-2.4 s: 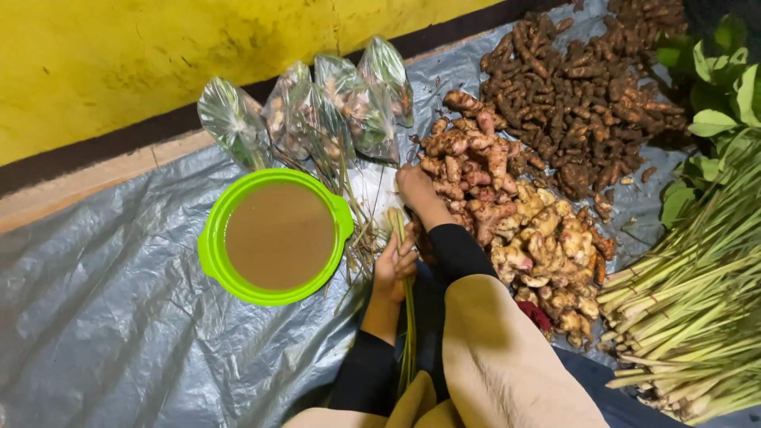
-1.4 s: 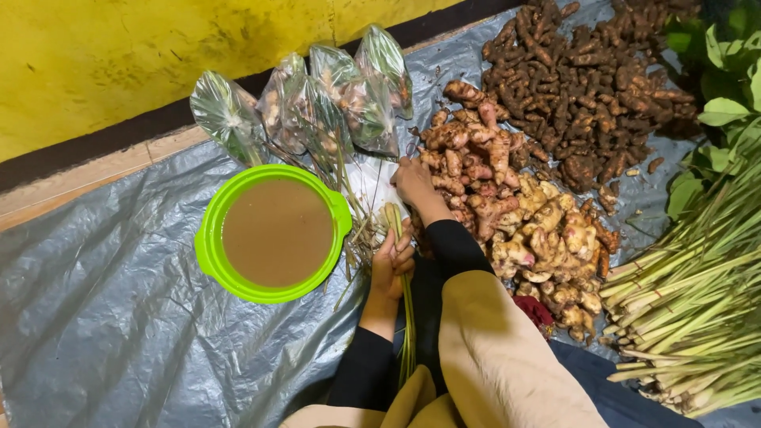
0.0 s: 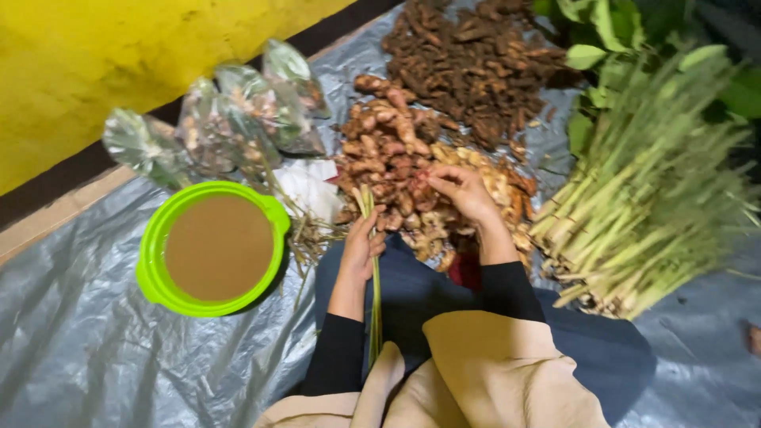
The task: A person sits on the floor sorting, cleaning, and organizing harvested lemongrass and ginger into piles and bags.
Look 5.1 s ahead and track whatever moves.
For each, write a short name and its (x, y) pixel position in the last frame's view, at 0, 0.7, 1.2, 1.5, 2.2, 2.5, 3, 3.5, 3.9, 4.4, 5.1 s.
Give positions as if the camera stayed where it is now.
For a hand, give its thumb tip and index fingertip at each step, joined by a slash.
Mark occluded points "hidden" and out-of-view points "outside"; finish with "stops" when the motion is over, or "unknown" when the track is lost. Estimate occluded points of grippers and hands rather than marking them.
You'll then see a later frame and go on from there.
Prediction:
small bunch of lemongrass stalks: (376, 279) (427, 297) (435, 302) (433, 303) (481, 239) (484, 236) (494, 246) (403, 284) (390, 295) (408, 278) (405, 196)
left hand: (372, 210)/(381, 207) (451, 229)/(459, 226) (471, 236)/(476, 236) (472, 237)/(477, 237) (499, 245)/(486, 250) (499, 246)/(494, 249) (507, 257)/(489, 242) (507, 271)/(495, 262) (499, 251)/(490, 245) (490, 250)/(484, 239) (475, 244)/(473, 248)
right hand: (428, 181)/(429, 175) (500, 235)/(503, 232) (506, 234)/(506, 232) (511, 232)/(511, 228) (510, 230)/(513, 221) (494, 244)/(502, 232) (531, 246)/(545, 244) (501, 263)/(505, 241) (518, 275)/(507, 269) (533, 247)/(515, 231) (496, 264)/(494, 253)

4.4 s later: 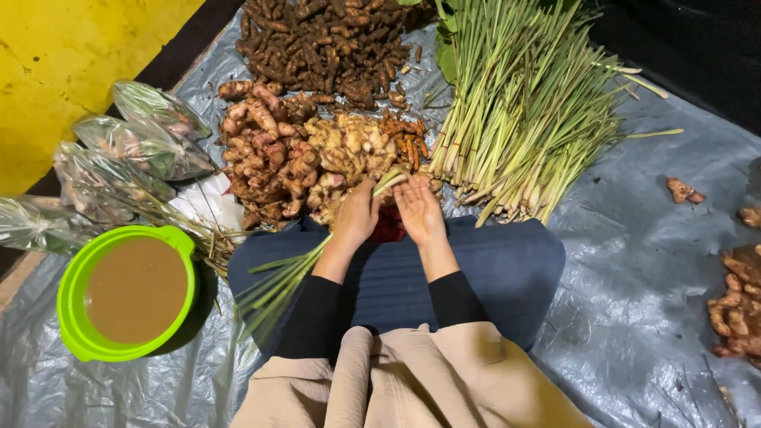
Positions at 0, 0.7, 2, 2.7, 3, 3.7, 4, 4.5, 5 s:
small bunch of lemongrass stalks: (314, 253) (289, 180) (473, 108) (483, 91) stops
left hand: (380, 198)/(374, 191) (375, 199)/(376, 203) (447, 209)/(443, 184) (427, 196)/(424, 173) (423, 195)/(418, 176) (426, 196)/(422, 180) (446, 194)/(443, 185) (447, 202)/(448, 194) (443, 202)/(445, 194)
right hand: (424, 181)/(408, 173) (393, 209)/(391, 200) (442, 190)/(445, 178) (467, 154)/(484, 145) (471, 146)/(485, 144) (495, 183)/(498, 197) (485, 179)/(484, 183) (492, 190)/(502, 204) (501, 197)/(501, 205)

